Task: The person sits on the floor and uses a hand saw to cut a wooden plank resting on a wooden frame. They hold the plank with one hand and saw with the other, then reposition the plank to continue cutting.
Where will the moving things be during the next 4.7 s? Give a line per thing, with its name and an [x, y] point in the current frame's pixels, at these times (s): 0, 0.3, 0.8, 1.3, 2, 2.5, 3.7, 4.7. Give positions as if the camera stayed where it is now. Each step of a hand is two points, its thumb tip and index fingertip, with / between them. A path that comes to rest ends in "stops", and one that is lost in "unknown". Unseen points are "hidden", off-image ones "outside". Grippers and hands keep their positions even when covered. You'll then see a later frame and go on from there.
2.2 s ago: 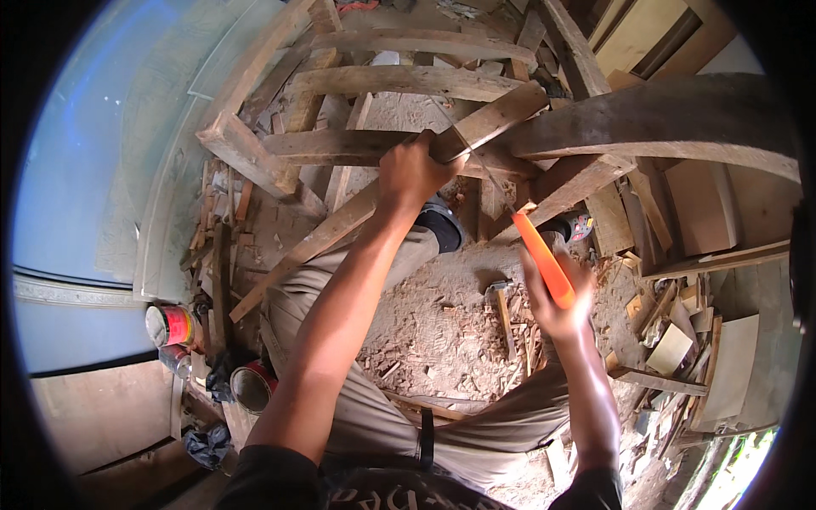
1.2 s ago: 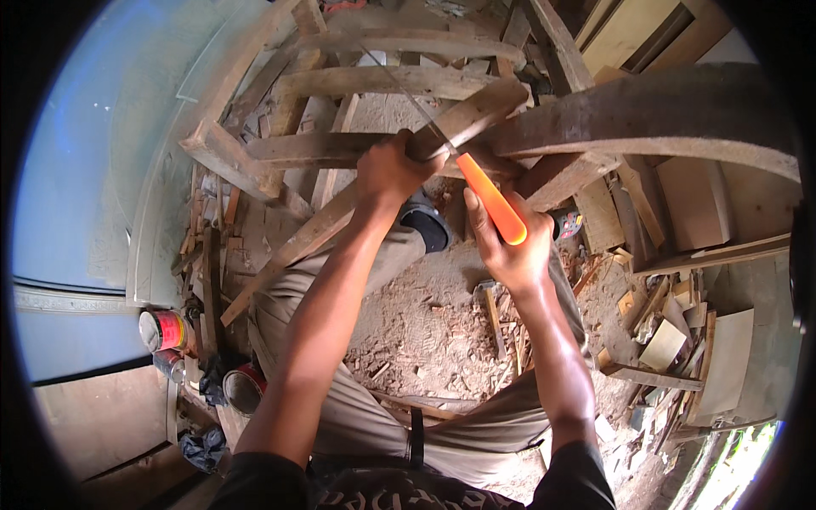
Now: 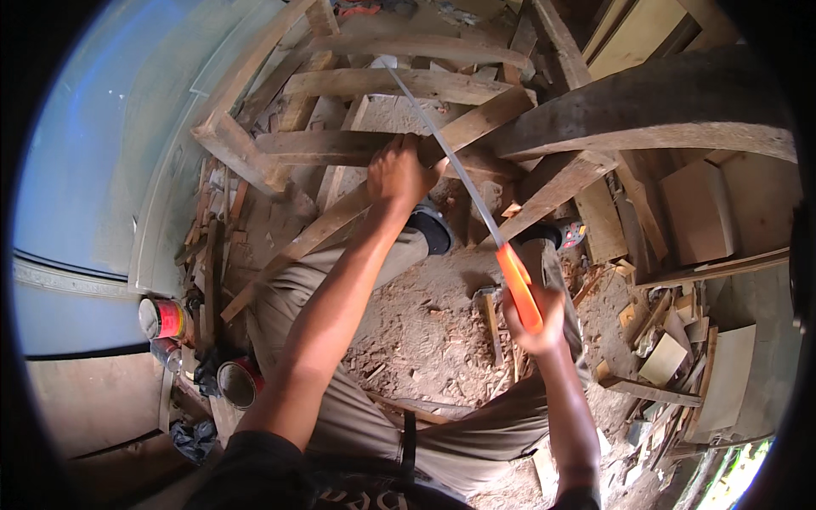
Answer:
hand saw with orange handle: [504, 250] [490, 223] [465, 158] [465, 149] [523, 249] [483, 197] [513, 253] [485, 191]
right hand: [505, 296]/[503, 292] [498, 275]/[501, 280] [474, 211]/[479, 218] [482, 203]/[485, 214] [536, 300]/[534, 303] [498, 251]/[499, 262] [515, 302]/[518, 306] [488, 237]/[493, 249]

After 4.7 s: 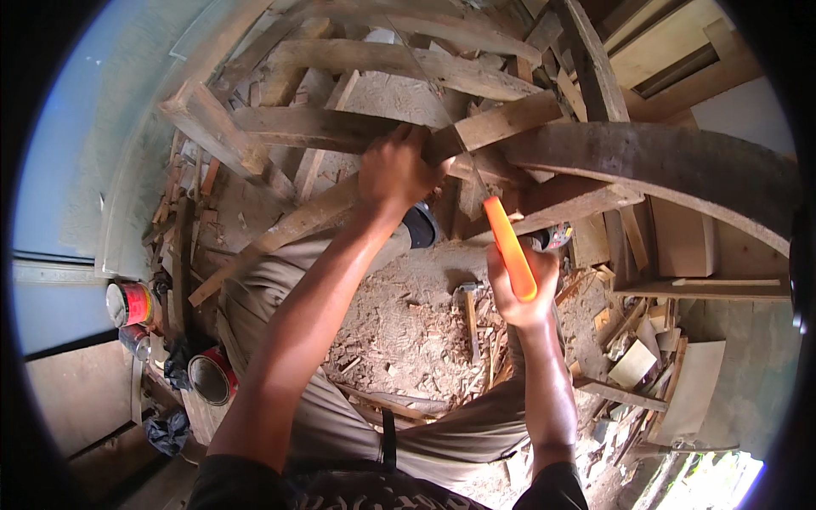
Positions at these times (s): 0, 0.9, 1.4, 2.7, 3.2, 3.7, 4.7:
hand saw with orange handle: [492, 204] [521, 284] [526, 308] [494, 243] [467, 207] [502, 265] [535, 348]
right hand: [491, 256]/[493, 268] [517, 321]/[517, 309] [525, 333]/[521, 327] [490, 297]/[494, 298] [469, 268]/[472, 267] [502, 311]/[505, 310] [529, 377]/[532, 369]

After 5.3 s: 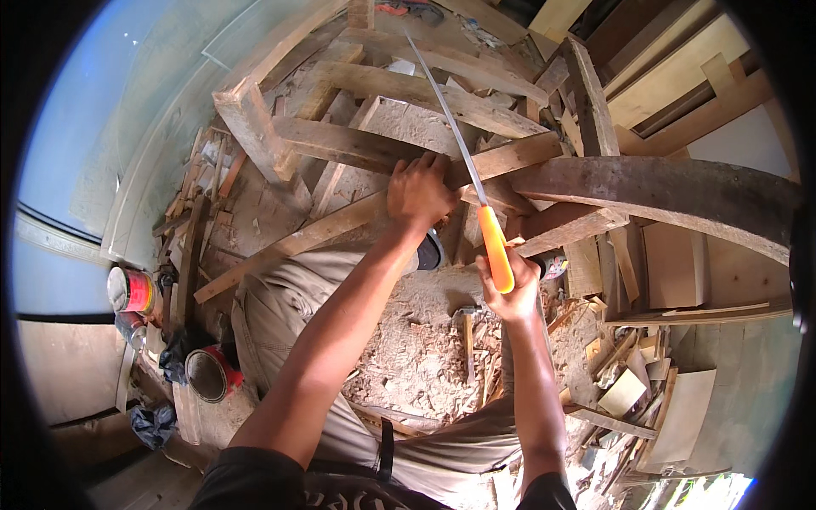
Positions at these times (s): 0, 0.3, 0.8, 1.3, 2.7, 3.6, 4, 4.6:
hand saw with orange handle: [486, 212] [520, 367] [509, 291] [498, 272] [532, 341] [498, 260] [493, 409] [468, 388]
long wooden plank: [370, 209] [366, 214] [361, 213] [358, 212] [369, 215] [361, 212] [363, 207] [387, 180]
left hand: [453, 185]/[442, 165] [457, 184]/[442, 166] [451, 184]/[435, 161] [454, 179]/[435, 165] [457, 191]/[441, 170] [451, 184]/[437, 163] [454, 183]/[443, 133] [406, 171]/[382, 147]
right hand: [477, 262]/[485, 261] [517, 388]/[519, 380] [510, 329]/[507, 317] [493, 326]/[501, 315] [523, 369]/[529, 357] [495, 310]/[498, 301] [484, 440]/[481, 447] [446, 426]/[444, 423]

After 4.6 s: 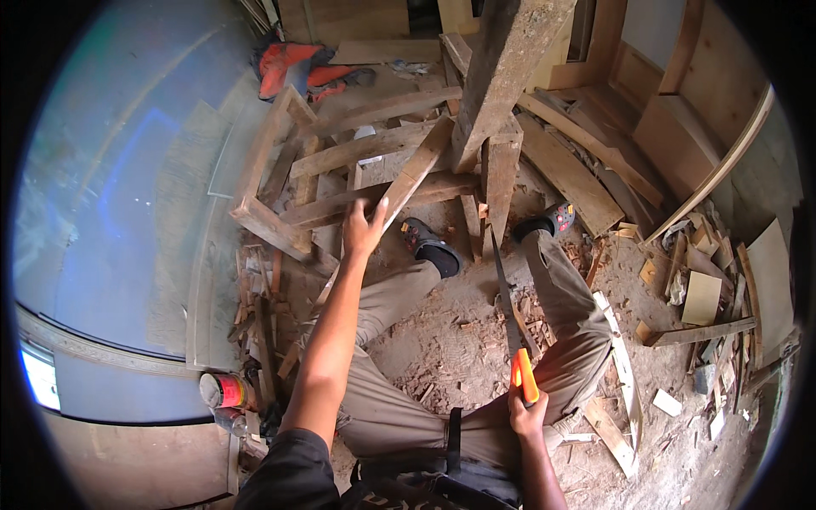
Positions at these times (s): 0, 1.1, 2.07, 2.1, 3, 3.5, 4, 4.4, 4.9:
hand saw with orange handle: [520, 352] [528, 355] [526, 361] [526, 354] [481, 241] [492, 247] [505, 250] [510, 257] [522, 269]
long wooden plank: [377, 217] [383, 217] [379, 229] [380, 228] [367, 247] stops
left hand: [384, 204]/[364, 197] [403, 212]/[368, 215] [405, 228]/[370, 219] [407, 226]/[372, 217] [415, 196]/[389, 192] [418, 195]/[389, 194] [415, 196]/[389, 191] [418, 197]/[391, 192] [402, 192]/[393, 195]
right hand: [514, 395]/[511, 394] [525, 393]/[522, 394] [523, 408]/[528, 401] [525, 401]/[530, 395] [493, 270]/[495, 271] [506, 274]/[502, 269] [521, 278]/[515, 271] [524, 284]/[519, 280] [529, 287]/[523, 273]

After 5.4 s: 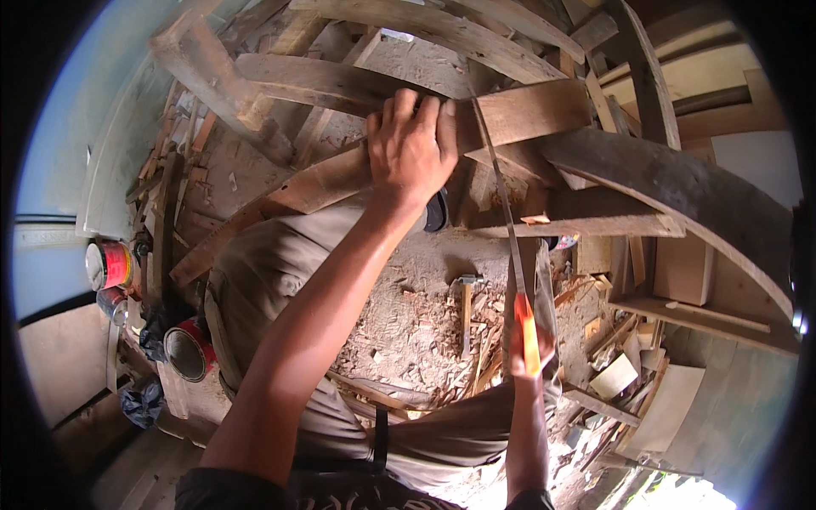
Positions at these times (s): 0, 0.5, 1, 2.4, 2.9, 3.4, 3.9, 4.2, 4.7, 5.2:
hand saw with orange handle: [522, 298] [524, 287] [520, 278] [507, 206] [506, 199] [519, 399] [479, 393] [483, 396] [482, 396] [522, 285]
long wooden plank: [352, 172] [349, 168] [349, 169] [350, 168] [348, 165] [349, 163] [383, 135] [381, 119] [381, 132] [337, 178]
left hand: [448, 105]/[434, 110] [446, 106]/[432, 112] [446, 106]/[432, 109] [448, 104]/[434, 110] [444, 103]/[432, 106] [460, 114]/[452, 76] [426, 128]/[398, 80] [419, 131]/[371, 96] [409, 155]/[375, 105] [458, 149]/[402, 133]
right hand: [518, 318]/[516, 307] [522, 318]/[521, 294] [514, 302]/[519, 284] [503, 258]/[509, 257] [500, 264]/[501, 252] [507, 426]/[507, 428] [463, 426]/[462, 425] [467, 431]/[465, 430] [469, 427]/[466, 427] [517, 336]/[517, 338]

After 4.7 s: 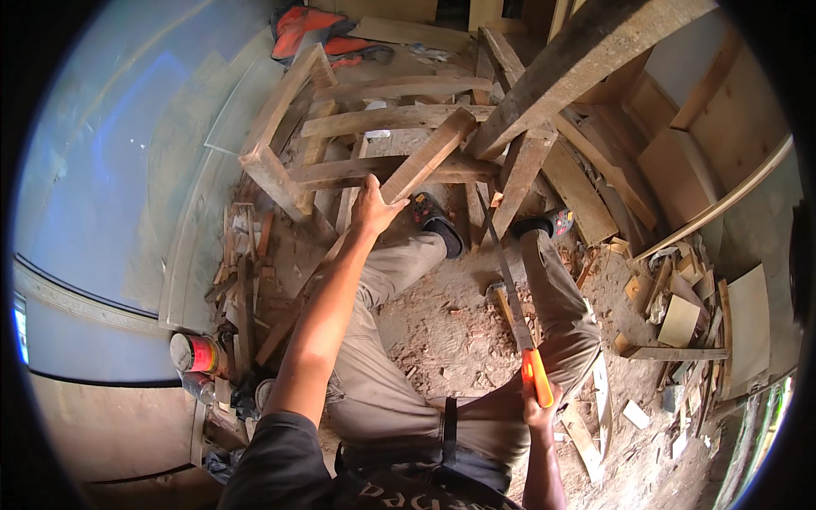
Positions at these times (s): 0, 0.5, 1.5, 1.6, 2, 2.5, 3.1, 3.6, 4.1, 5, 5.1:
hand saw with orange handle: [529, 353] [503, 241] [496, 239] [499, 240] [491, 230] [490, 230] [511, 251] [508, 249] [504, 240] [490, 224] [479, 216]
long wooden plank: [386, 195] [369, 229] [390, 207] [387, 207] [386, 208] [379, 217] [377, 224] stops
left hand: [408, 203]/[377, 181] [429, 183]/[399, 192] [432, 188]/[398, 195] [431, 188]/[395, 196] [434, 188]/[399, 196] [437, 188]/[401, 195] [438, 185]/[405, 193] [438, 186]/[404, 193] [432, 198]/[404, 194] stops
right hand: [529, 385]/[528, 388] [518, 277]/[521, 280] [515, 269]/[509, 262] [517, 271]/[512, 265] [505, 262]/[505, 258] [506, 266]/[505, 263] [522, 279]/[517, 271] [515, 274]/[514, 268] [515, 271]/[510, 260] [500, 257]/[498, 248] [491, 250]/[489, 243]

